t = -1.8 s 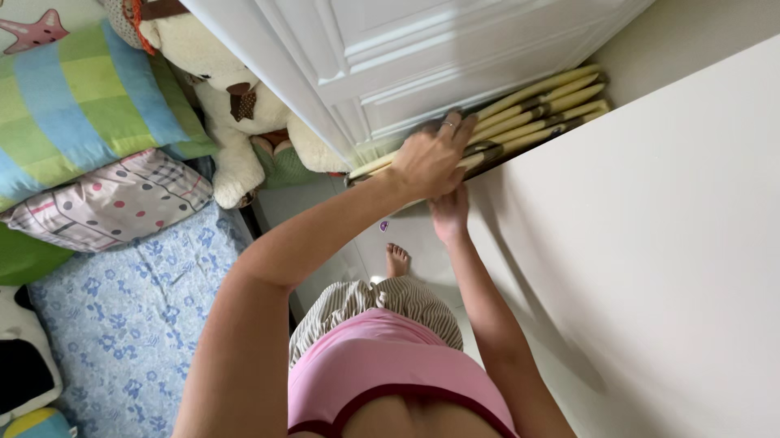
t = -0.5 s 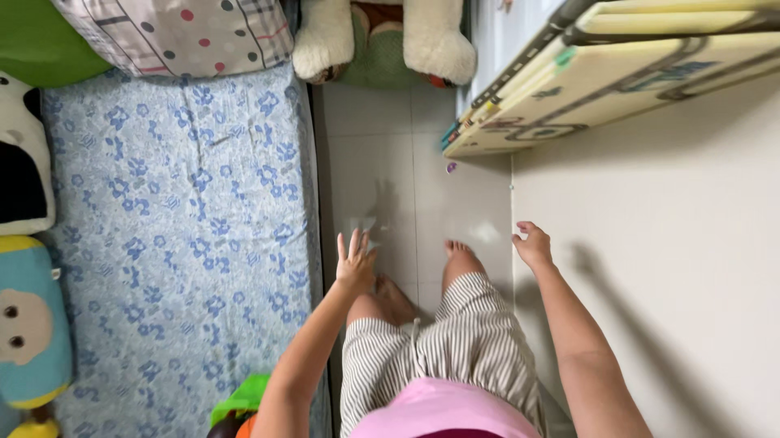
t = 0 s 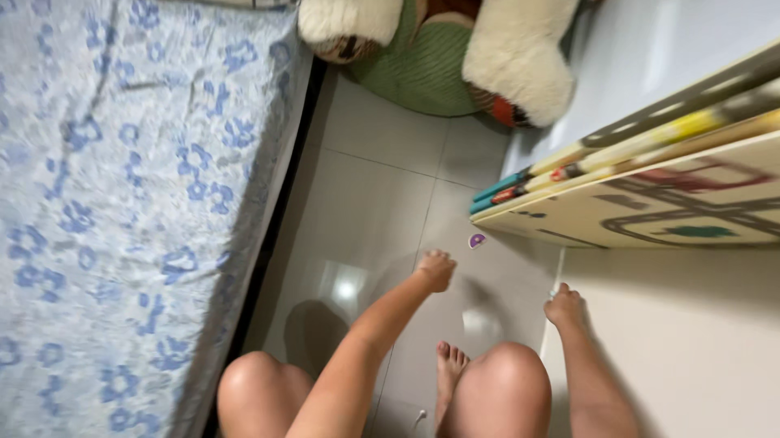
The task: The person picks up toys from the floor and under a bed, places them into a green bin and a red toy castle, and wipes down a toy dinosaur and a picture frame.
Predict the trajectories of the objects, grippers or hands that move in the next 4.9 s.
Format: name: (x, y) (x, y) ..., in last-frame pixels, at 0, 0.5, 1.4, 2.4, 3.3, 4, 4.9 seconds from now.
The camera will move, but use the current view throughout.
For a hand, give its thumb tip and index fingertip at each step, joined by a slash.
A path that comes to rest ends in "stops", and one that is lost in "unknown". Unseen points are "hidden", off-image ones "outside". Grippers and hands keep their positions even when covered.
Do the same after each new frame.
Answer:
flat purple and cream toy slice: (477, 241) (462, 257) hidden hidden hidden hidden (327, 343)
small red toy cup: hidden hidden hidden hidden hidden (284, 264) (322, 345)
small red toy piece: hidden hidden hidden (298, 206) hidden (354, 230) (297, 294)
left hand: (445, 280)/(449, 267) (459, 277)/(464, 260) (332, 245)/(329, 248) (306, 214)/(299, 213) (283, 239)/(272, 236) (349, 240)/(336, 220) (320, 332)/(332, 325)
right hand: (546, 295)/(563, 274) (530, 293)/(533, 283) (363, 240)/(357, 241) (349, 203)/(340, 203) (343, 209)/(342, 212) (343, 214)/(345, 229) (285, 299)/(303, 293)

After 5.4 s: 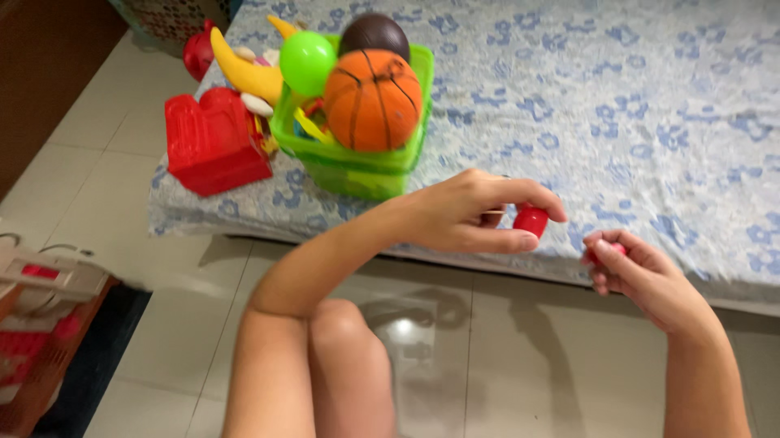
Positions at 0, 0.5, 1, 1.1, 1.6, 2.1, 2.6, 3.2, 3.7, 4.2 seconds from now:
flat purple and cream toy slice: (492, 214) hidden hidden hidden (315, 139) (315, 139) (312, 137) (320, 124) (293, 134) (293, 134)
small red toy cup: (530, 223) (265, 34) (280, 48) (284, 52) (281, 62) (284, 94) stops
small red toy piece: (601, 253) (412, 55) hidden hidden hidden hidden hidden hidden hidden hidden
green bin of balls and toys: (356, 122) (356, 122) (356, 122) (356, 122) (356, 122) (356, 122) (356, 122) (356, 122) (356, 122) (373, 117)
left hand: (519, 245)/(546, 219) (274, 41)/(272, 27) (291, 51)/(291, 36) (293, 56)/(292, 39) (298, 71)/(279, 51) (285, 96)/(275, 89) (302, 125)/(295, 110) (299, 128)/(295, 115) (275, 121)/(280, 99) (250, 108)/(227, 94)
right hand: (600, 244)/(582, 247) (413, 41)/(412, 37) (419, 50)/(414, 41) (417, 52)/(412, 43) (413, 79)/(418, 56) (411, 87)/(417, 64) (380, 139)/(389, 54) (387, 137)/(390, 57) (399, 125)/(408, 65) (427, 103)/(423, 108)

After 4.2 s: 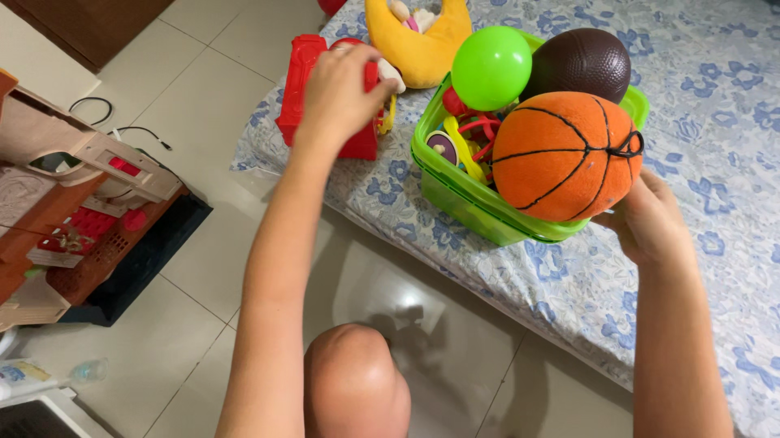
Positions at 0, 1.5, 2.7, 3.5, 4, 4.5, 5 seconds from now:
green bin of balls and toys: (526, 144) outside outside outside outside outside outside
red toy case with yellow handle: (327, 103) outside hidden hidden outside outside outside
left hand: (392, 84)/(373, 58) outside unknown
right hand: (613, 162)/(594, 158) outside unknown

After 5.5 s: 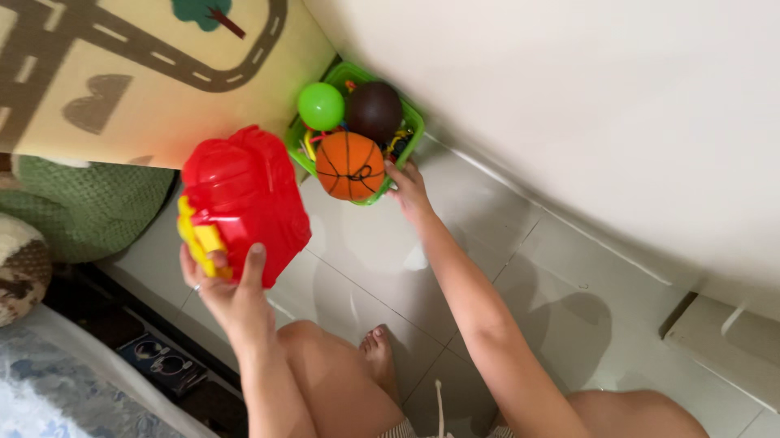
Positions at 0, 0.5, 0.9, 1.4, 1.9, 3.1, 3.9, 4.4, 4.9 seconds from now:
red toy case with yellow handle: (246, 204) (325, 280) (385, 305) (382, 304) (367, 286) outside hidden hidden hidden
left hand: (261, 245)/(208, 230) (325, 352)/(274, 326) (380, 363)/(349, 359) (383, 358)/(351, 369) (381, 327)/(348, 318) unknown
right hand: (391, 165)/(392, 156) (501, 240)/(503, 222) (595, 298)/(595, 288) (585, 289)/(589, 285) (533, 251)/(534, 247) unknown

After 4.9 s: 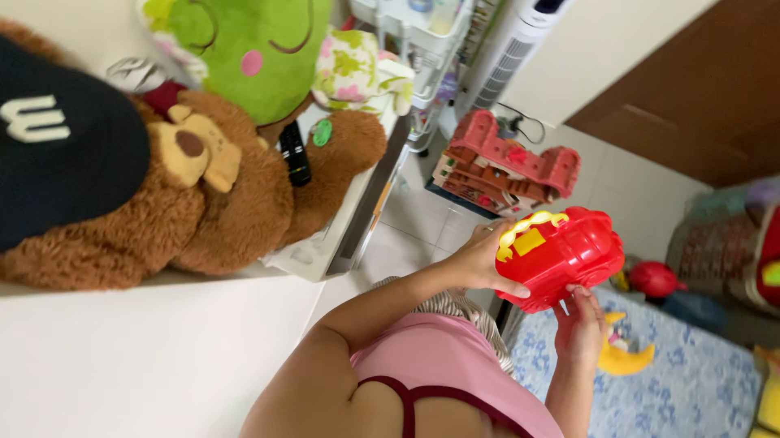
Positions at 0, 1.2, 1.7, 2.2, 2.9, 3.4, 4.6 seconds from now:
red toy case with yellow handle: (558, 258) (689, 202) (715, 195) (659, 224) (566, 274) (532, 306) outside
red and brown toy castle: (506, 168) (506, 168) (506, 168) (505, 162) (514, 167) (510, 160) (475, 334)
left hand: (523, 296)/(520, 221) (658, 218)/(683, 173) (672, 200)/(720, 182) (531, 152)/(527, 147) (499, 171)/(500, 178) (509, 167)/(508, 170) (475, 323)/(483, 313)
right hand: (582, 294)/(579, 288) (681, 238)/(707, 250) (711, 214)/(728, 211) (673, 235)/(686, 239) (568, 292)/(574, 298) (527, 307)/(522, 314) outside

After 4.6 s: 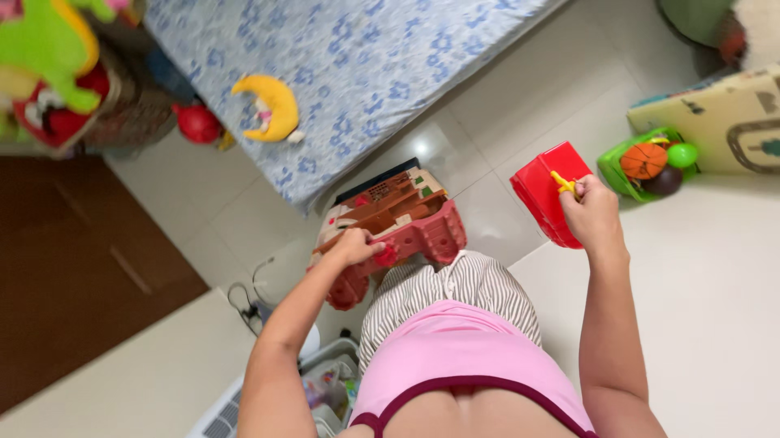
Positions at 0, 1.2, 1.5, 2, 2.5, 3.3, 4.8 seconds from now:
red toy case with yellow handle: (555, 192) (665, 348) (659, 359) (656, 340) (654, 330) (743, 303) (745, 102)
red and brown toy castle: (388, 234) (586, 194) (597, 209) (627, 226) (661, 243) (673, 245) (673, 245)
left hand: (382, 246)/(370, 243) (574, 207)/(578, 188) (583, 220)/(590, 208) (612, 241)/(617, 235) (661, 261)/(664, 247) (636, 226)/(648, 237) (593, 75)/(616, 46)
right hand: (568, 190)/(580, 198) (667, 367)/(661, 382) (646, 369)/(638, 386) (646, 354)/(637, 365) (642, 337)/(635, 347) (721, 310)/(713, 326) (746, 130)/(749, 131)

